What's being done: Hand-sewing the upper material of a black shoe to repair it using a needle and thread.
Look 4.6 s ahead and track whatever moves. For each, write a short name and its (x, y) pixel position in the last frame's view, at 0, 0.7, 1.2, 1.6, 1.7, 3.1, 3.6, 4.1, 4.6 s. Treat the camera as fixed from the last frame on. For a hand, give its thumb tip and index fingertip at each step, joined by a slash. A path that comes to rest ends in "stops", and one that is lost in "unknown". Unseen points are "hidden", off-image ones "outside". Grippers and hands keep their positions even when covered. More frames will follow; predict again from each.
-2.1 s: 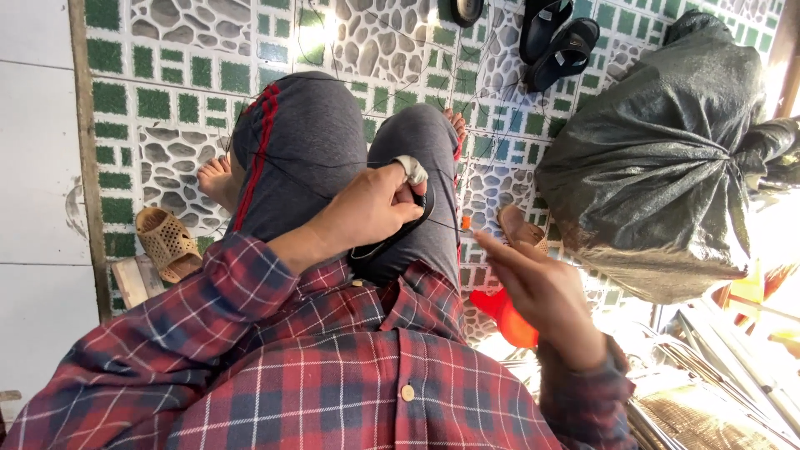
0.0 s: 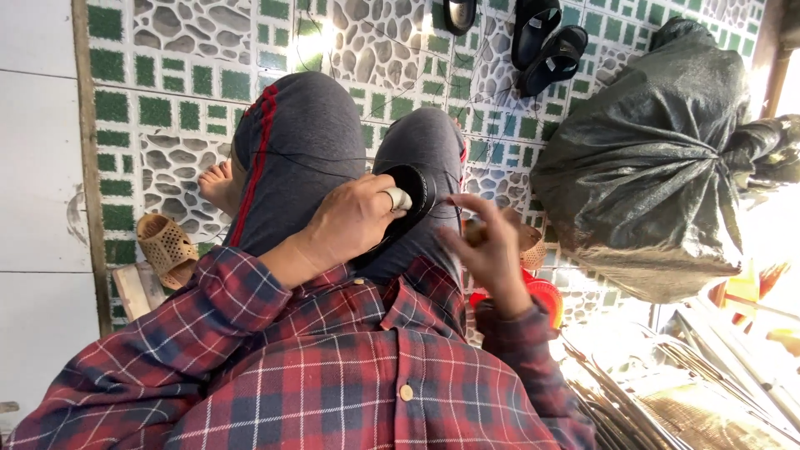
black shoe: (400, 215) (387, 212) (387, 212) (387, 212) (387, 212) (385, 227) (382, 239) (390, 235) (398, 197)
wooden-handled sewing awl: (474, 230) (456, 214) (510, 216) hidden hidden (425, 217) (441, 224) (457, 232) (472, 239)
black thread: (328, 165) (438, 138) (382, 195) hidden hidden (409, 167) (374, 198) (375, 177) (314, 198)
left hand: (398, 209)/(398, 209) (443, 45)/(445, 64) (191, 105)/(217, 111) unknown
right hand: (455, 227)/(462, 202) (427, 223)/(428, 223) (522, 220)/(501, 192) (451, 241)/(446, 207) (435, 240)/(425, 210) (434, 233)/(422, 214) (437, 228)/(421, 212) (449, 235)/(427, 216) (445, 244)/(447, 224)

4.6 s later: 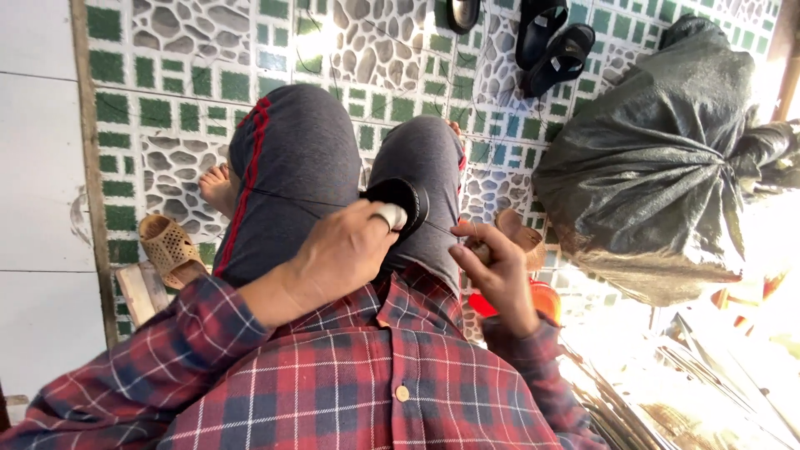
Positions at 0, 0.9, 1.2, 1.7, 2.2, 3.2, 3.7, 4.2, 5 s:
black shoe: (402, 204) (405, 205) (408, 207) (410, 219) (391, 219) (391, 219) (391, 232) (389, 235) (385, 252)
wooden-handled sewing awl: (476, 246) hidden hidden (451, 225) (456, 221) (438, 220) (430, 220) hidden hidden
black thread: (319, 204) (300, 200) (361, 199) (378, 208) (440, 168) (319, 202) (409, 173) (413, 177) (320, 157)
left hand: (406, 232)/(393, 230) (395, 219)/(394, 229) (396, 220)/(399, 220) (403, 228)/(408, 219) (455, 88)/(451, 103) (128, 120)/(117, 83) (422, 213)/(390, 192) (421, 211)/(394, 194) (409, 242)/(411, 235)
right hand: (449, 251)/(451, 231) (506, 224)/(483, 215) (748, 192)/(747, 217) (434, 232)/(439, 217) (430, 234)/(431, 234) (439, 241)/(426, 212) (454, 238)/(430, 215) (441, 239)/(426, 220) (446, 234)/(428, 215)

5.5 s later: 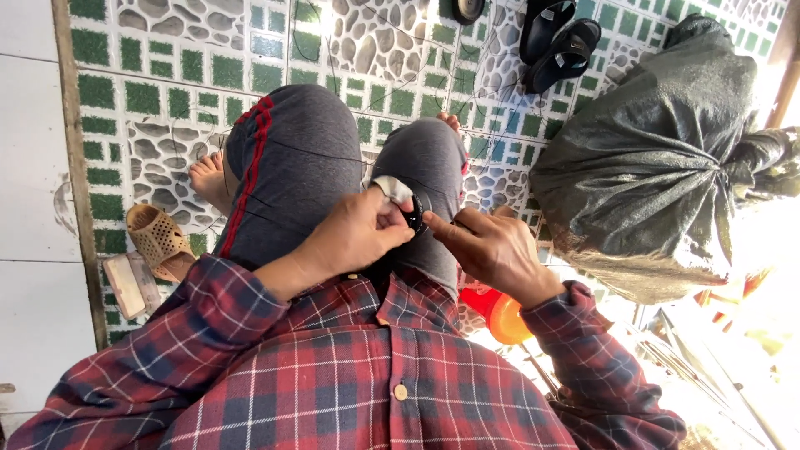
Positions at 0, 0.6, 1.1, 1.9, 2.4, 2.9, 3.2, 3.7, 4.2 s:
black shoe: (414, 215) (408, 219) (412, 204) (413, 209) (404, 200) stops
wooden-handled sewing awl: hidden (493, 238) (469, 227) (475, 229) (452, 229) (428, 228) (435, 224) (448, 216) (459, 209)
black thread: (319, 156) (442, 218) (317, 193) (317, 184) (309, 180) (305, 182) (306, 181) (306, 176) (311, 184)
left hand: (406, 234)/(407, 214) (399, 199)/(397, 198) (409, 224)/(400, 223) (407, 213)/(398, 219) (415, 230)/(404, 242) (408, 211)/(402, 222) (406, 204)/(399, 225) (404, 206)/(403, 200) (412, 212)/(390, 217)
right hand: (451, 228)/(423, 214) (463, 239)/(468, 212) (447, 225)/(446, 218) (453, 231)/(453, 225) (420, 250)/(416, 240) (441, 244)/(435, 225) (471, 228)/(460, 210) (779, 210)/(768, 199) (433, 215)/(439, 202)

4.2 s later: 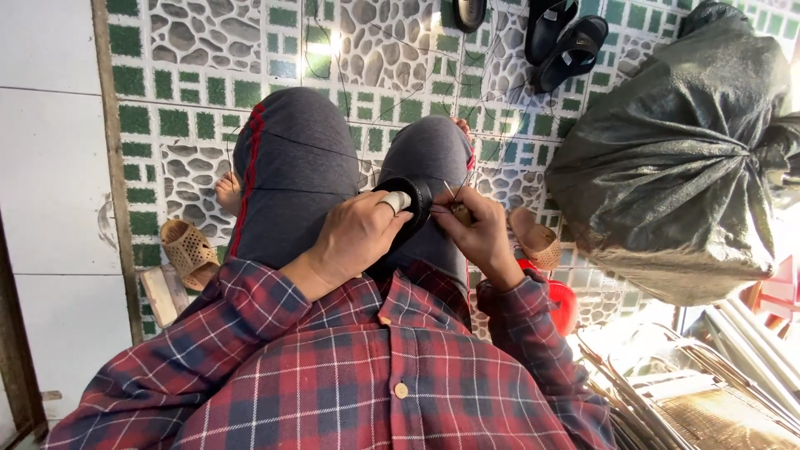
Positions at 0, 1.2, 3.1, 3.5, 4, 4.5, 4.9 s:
black shoe: (410, 204) (396, 221) (396, 221) (396, 221) (396, 221) (403, 234) (401, 232)
wooden-handled sewing awl: (459, 210) (456, 198) (476, 229) (488, 216) hidden hidden hidden
black thread: (312, 191) (445, 146) (325, 197) (410, 188) (327, 193) (415, 185) (423, 184)
left hand: (411, 213)/(389, 220) (453, 67)/(454, 84) (86, 221)/(54, 166) (351, 163)/(364, 150) (206, 98)/(197, 71) (429, 220)/(428, 204) (433, 222)/(424, 203)
right hand: (434, 216)/(439, 203) (431, 214)/(432, 204) (448, 251)/(441, 197) (467, 220)/(465, 177) (446, 263)/(438, 235) (446, 265)/(435, 237) (454, 265)/(437, 235)

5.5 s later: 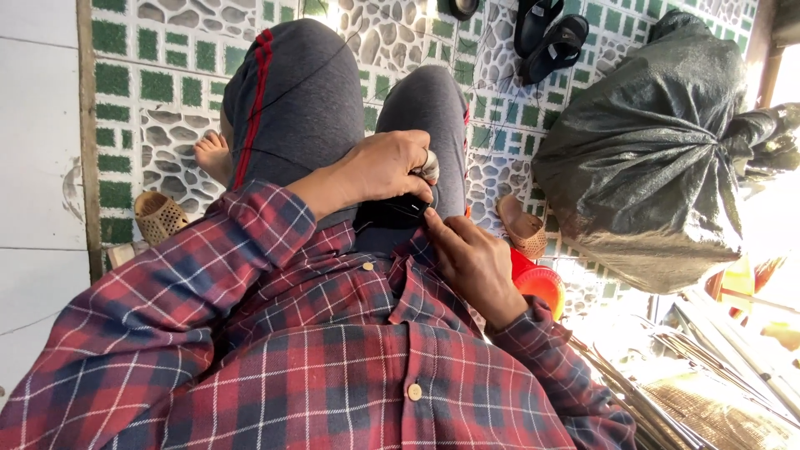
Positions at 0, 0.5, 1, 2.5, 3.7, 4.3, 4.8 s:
black shoe: (391, 214) (403, 189) (406, 181) (408, 184) (398, 203) stops
wooden-handled sewing awl: hidden hidden hidden (422, 230) (453, 216) (470, 223) (514, 251)
black thread: (425, 162) (391, 202) (312, 186) (308, 179) (441, 164) (429, 215) (351, 177)
left hand: (429, 199)/(409, 177) (411, 230)/(385, 225) (405, 220)/(395, 216) (405, 202)/(402, 219) (438, 104)/(429, 124) (445, 169)/(438, 178) (54, 38)/(105, 46)
right hand: (437, 236)/(426, 212) (441, 233)/(429, 212) (444, 236)/(430, 208) (430, 244)/(424, 226) (428, 225)/(429, 220) (442, 232)/(441, 229) (510, 260)/(494, 221)

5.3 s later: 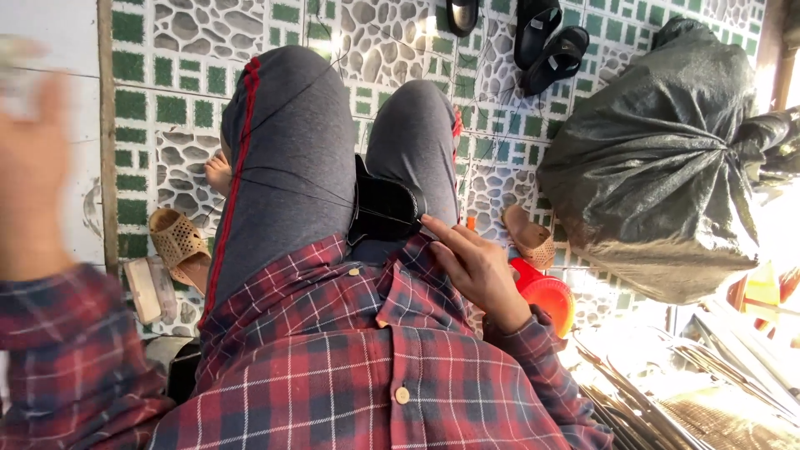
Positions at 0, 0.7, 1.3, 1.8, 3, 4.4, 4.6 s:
black shoe: (384, 206) (385, 224) (364, 261) (402, 203) (411, 176) (382, 201) (390, 200)
black thread: (319, 194) (410, 177) (398, 204) (390, 224) hidden (284, 198) (286, 193)
left hand: (114, 73)/(91, 62) (422, 217)/(391, 196) (398, 263)/(385, 241) (399, 242)/(372, 238) (408, 228)/(400, 212) (385, 219)/(377, 235) (391, 216)/(390, 226)
right hand: (435, 248)/(425, 218) (452, 246)/(423, 218) (410, 287)/(394, 268) (437, 244)/(425, 224) (459, 241)/(461, 221) (441, 248)/(427, 234) (643, 204)/(633, 183)

